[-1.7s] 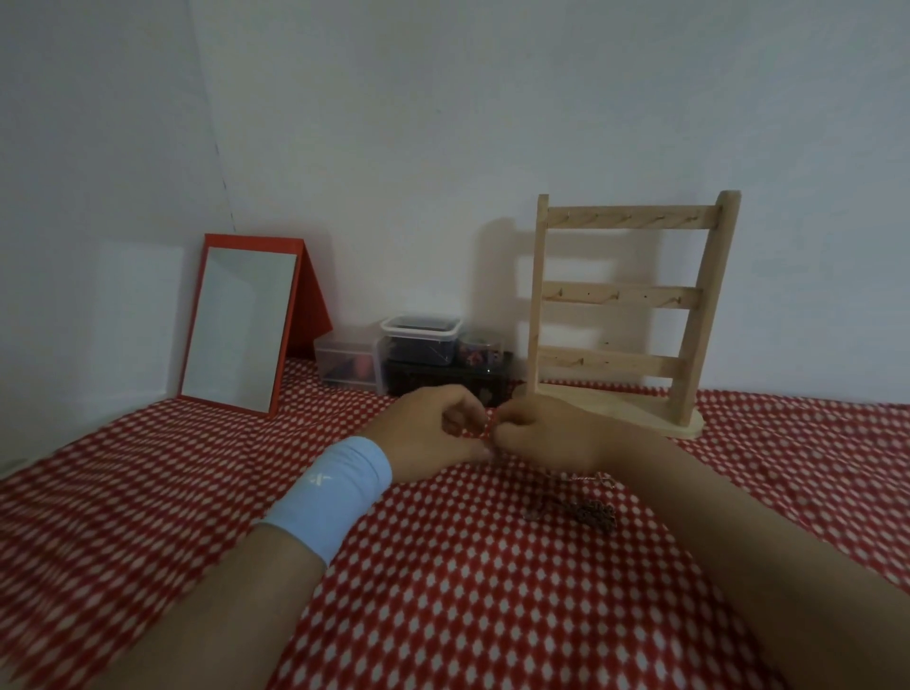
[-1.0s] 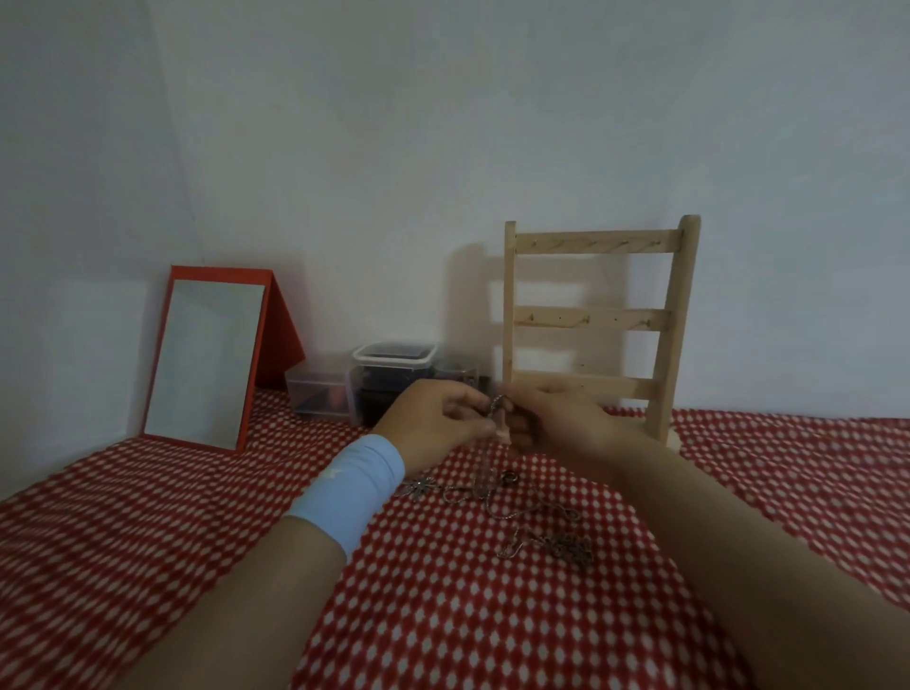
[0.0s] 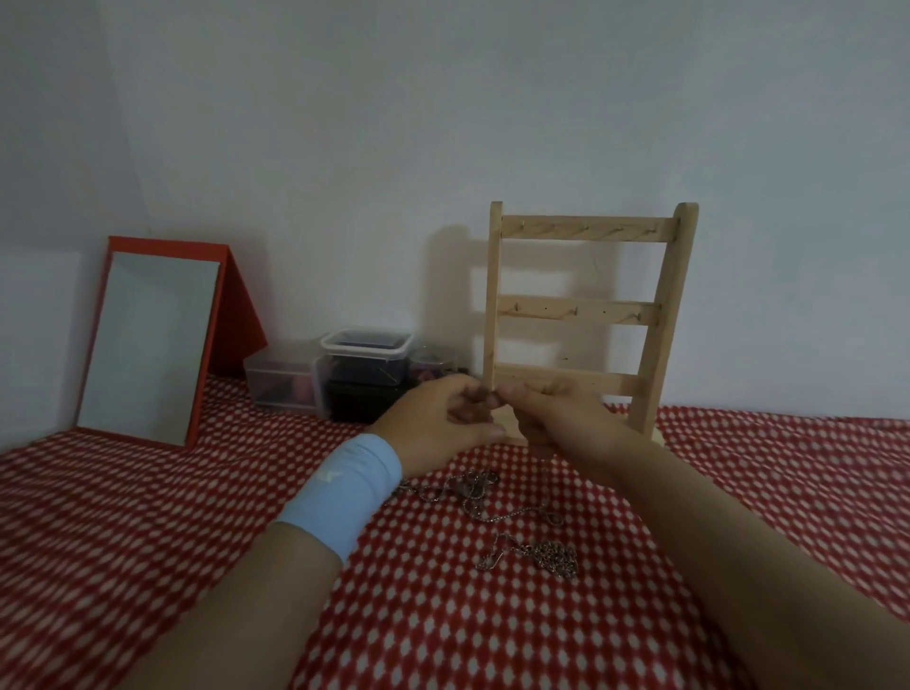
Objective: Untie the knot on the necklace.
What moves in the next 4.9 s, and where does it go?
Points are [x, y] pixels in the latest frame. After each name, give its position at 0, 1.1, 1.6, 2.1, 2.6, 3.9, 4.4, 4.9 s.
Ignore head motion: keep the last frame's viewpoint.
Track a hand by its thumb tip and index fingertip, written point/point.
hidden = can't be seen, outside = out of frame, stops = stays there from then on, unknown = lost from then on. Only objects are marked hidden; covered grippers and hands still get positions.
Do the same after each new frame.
tangled silver necklace with leaf pendant: [476, 477] [463, 477] [468, 464] [461, 469] [469, 469] [470, 470] [467, 464] [460, 463]
left hand: [505, 428]/[496, 407] [462, 453]/[470, 450] [473, 421]/[472, 414] [462, 414]/[461, 431] [479, 412]/[481, 415] [477, 414]/[478, 428] [463, 423]/[470, 435] [478, 419]/[478, 404]
right hand: [504, 383]/[485, 410] [497, 415]/[490, 429] [488, 425]/[465, 434] [483, 414]/[472, 430] [493, 408]/[478, 422] [484, 402]/[476, 411] [491, 395]/[485, 409] [488, 389]/[488, 420]

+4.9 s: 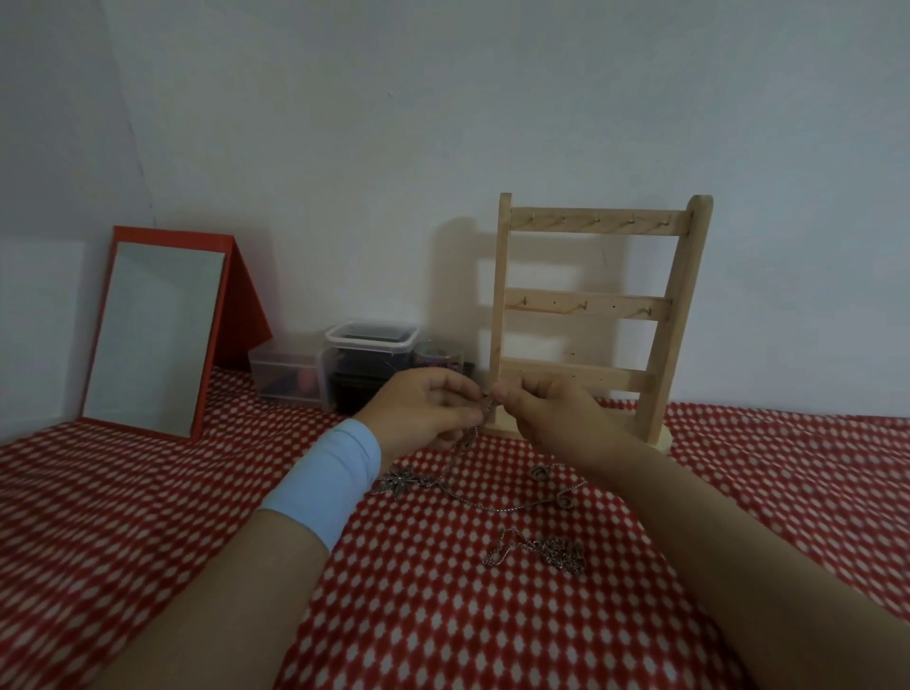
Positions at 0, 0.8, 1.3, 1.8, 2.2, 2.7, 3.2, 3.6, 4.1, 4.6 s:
tangled silver necklace with leaf pendant: [466, 458] [475, 460] [473, 463] [482, 455] [490, 453] [485, 452] [477, 455] [452, 474] [446, 476] [447, 483]
left hand: [485, 413]/[486, 398] [481, 405]/[486, 417] [468, 410]/[469, 424] [451, 410]/[460, 414] [433, 408]/[452, 402] [456, 432]/[471, 429] [419, 439]/[449, 432] [346, 467]/[371, 458] [408, 453]/[423, 440] [411, 468]/[404, 480]
right hand: [496, 384]/[495, 415] [496, 389]/[495, 419] [482, 412]/[475, 419] [499, 391]/[520, 437] [514, 378]/[490, 403] [521, 369]/[500, 383] [513, 403]/[499, 396] [514, 446]/[498, 441] [494, 453]/[488, 452] [486, 481]/[482, 484]

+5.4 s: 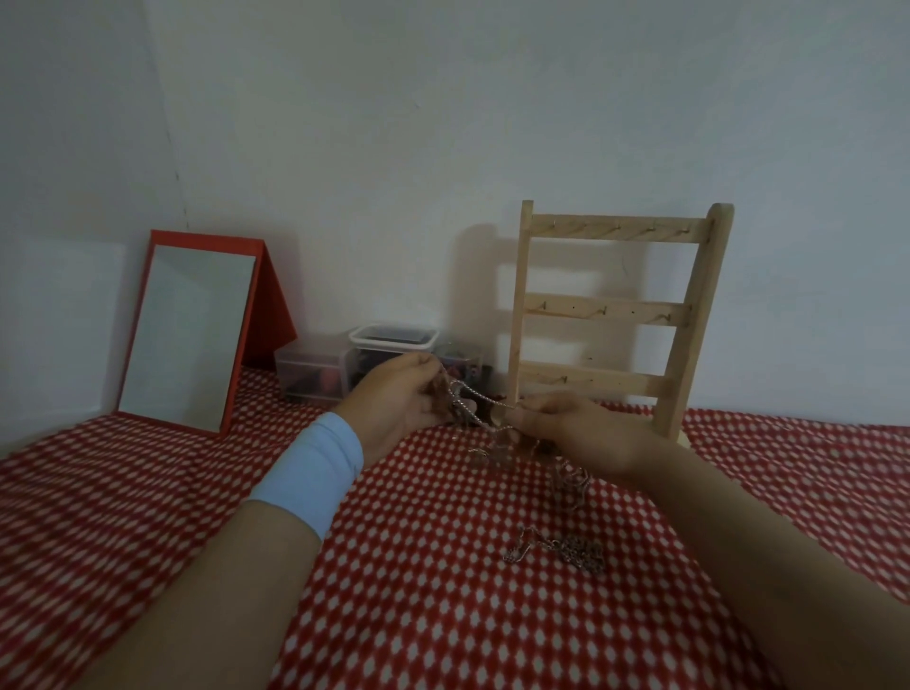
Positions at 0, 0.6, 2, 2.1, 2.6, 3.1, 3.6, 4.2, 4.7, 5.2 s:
tangled silver necklace with leaf pendant: [491, 427] [481, 476] [478, 502] [476, 507] [462, 501] [463, 426] [459, 424] [456, 439] [435, 406] [432, 478]
left hand: [440, 364]/[451, 373] [443, 417]/[444, 431] [458, 457]/[474, 476] [460, 463]/[471, 484] [399, 492]/[423, 522] [466, 458]/[440, 422] [442, 415]/[448, 422] [435, 376]/[442, 388] [347, 317]/[372, 321] [391, 440]/[382, 426]
right hand: [510, 408]/[513, 450] [501, 430]/[504, 461] [497, 476]/[492, 457] [482, 492]/[496, 489] [470, 503]/[480, 508] [467, 437]/[460, 444] [473, 426]/[465, 440] [488, 401]/[479, 424] [480, 442]/[487, 474] [486, 445]/[454, 443]

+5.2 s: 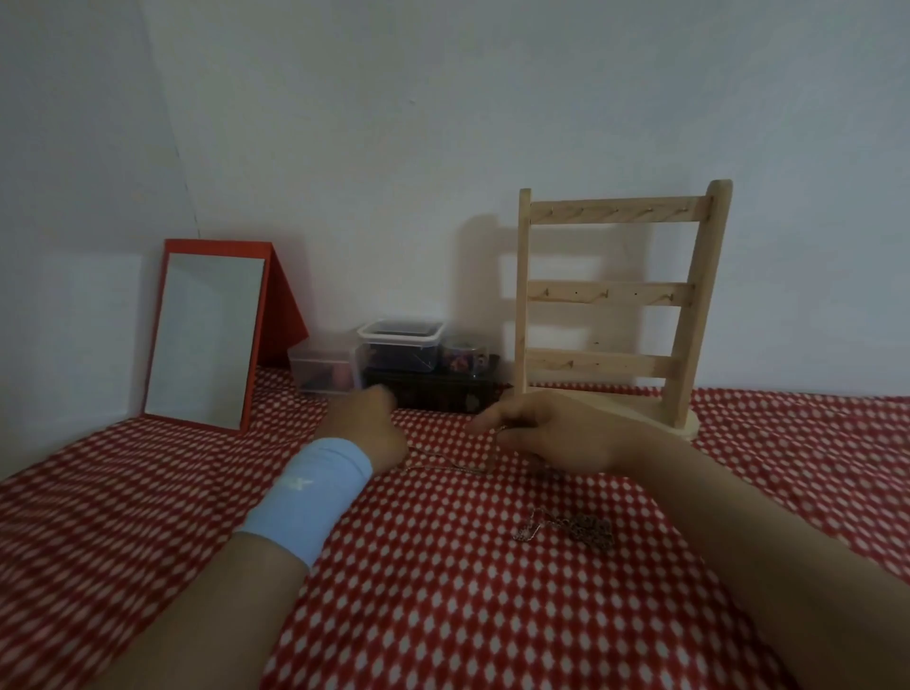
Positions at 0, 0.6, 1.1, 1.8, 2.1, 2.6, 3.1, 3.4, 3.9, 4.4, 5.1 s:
tangled silver necklace with leaf pendant: [444, 464] [472, 420] [489, 445] [487, 446] [493, 430] [468, 409] [465, 493] [465, 472] [505, 441] [507, 434] [526, 395]
left hand: [403, 430]/[394, 416] [464, 384]/[465, 416] [483, 416]/[480, 448] [473, 395]/[465, 428] [468, 408]/[470, 389] [418, 386]/[423, 415] [453, 488]/[440, 511] [453, 437]/[440, 468] [501, 443]/[499, 423] [526, 406]/[524, 415] [522, 415]/[518, 426]
right hand: [494, 430]/[463, 430] [493, 420]/[480, 418] [498, 404]/[488, 400] [496, 406]/[486, 429] [507, 376]/[502, 418] [527, 382]/[545, 398] [532, 437]/[515, 431] [505, 485]/[489, 469] [505, 401]/[497, 439] [514, 379]/[519, 405] [556, 365]/[546, 374]

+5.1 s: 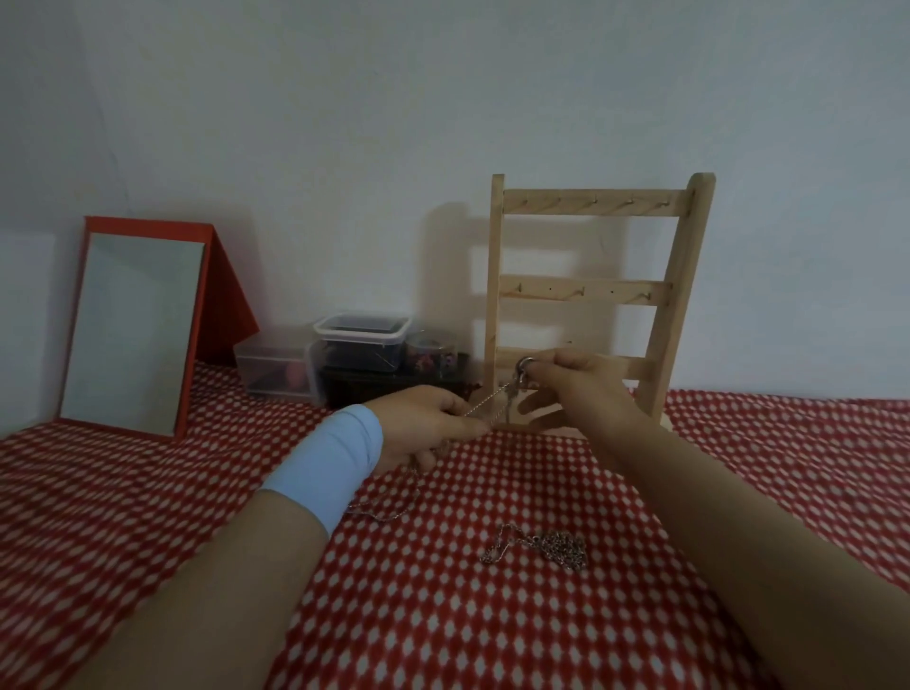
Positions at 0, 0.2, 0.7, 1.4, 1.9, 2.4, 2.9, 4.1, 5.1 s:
tangled silver necklace with leaf pendant: [495, 398] [493, 401] [493, 424] [482, 427] [485, 431] [487, 442] [495, 421] [496, 415] [479, 422]
left hand: [490, 421]/[486, 432] [488, 386]/[498, 424] [506, 409]/[502, 400] [484, 381]/[499, 400] [495, 376]/[499, 384] [499, 391]/[494, 384] [497, 392]/[502, 386] [504, 392]/[508, 399] [496, 365]/[509, 375]
right hand: [528, 366]/[516, 376] [533, 358]/[518, 369] [503, 371]/[490, 390] [497, 390]/[496, 395] [500, 392]/[491, 410] [498, 392]/[485, 419] [510, 373]/[486, 394] [527, 349]/[510, 367] [499, 378]/[481, 371]

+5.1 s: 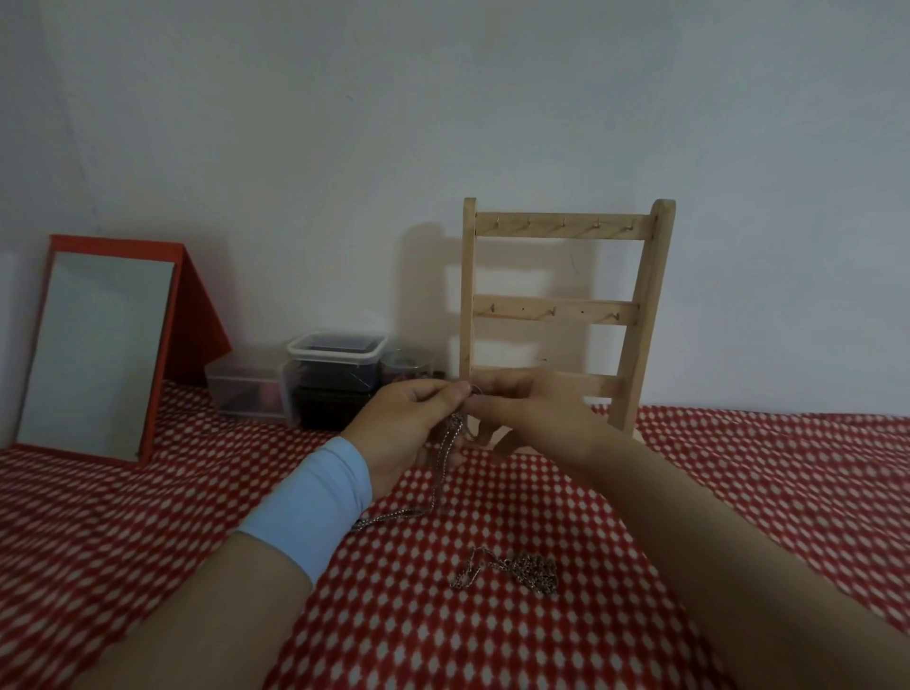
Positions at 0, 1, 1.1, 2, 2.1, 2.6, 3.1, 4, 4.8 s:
tangled silver necklace with leaf pendant: [451, 444] [471, 441] [467, 436] [460, 447] [452, 449] [468, 464] [462, 472] [469, 477] [457, 475]
left hand: [467, 386]/[481, 396] [477, 409]/[481, 396] [469, 414]/[480, 404] [458, 412]/[468, 424] [460, 411]/[467, 422] [469, 420]/[468, 417] [458, 424]/[465, 432] [468, 422]/[475, 441] [454, 410]/[468, 443]
right hand: [470, 400]/[453, 392] [491, 375]/[478, 388] [495, 369]/[483, 385] [476, 424]/[472, 431] [472, 437]/[464, 441] [470, 423]/[464, 434] [470, 441]/[466, 441] [476, 428]/[473, 446] [465, 433]/[465, 454]

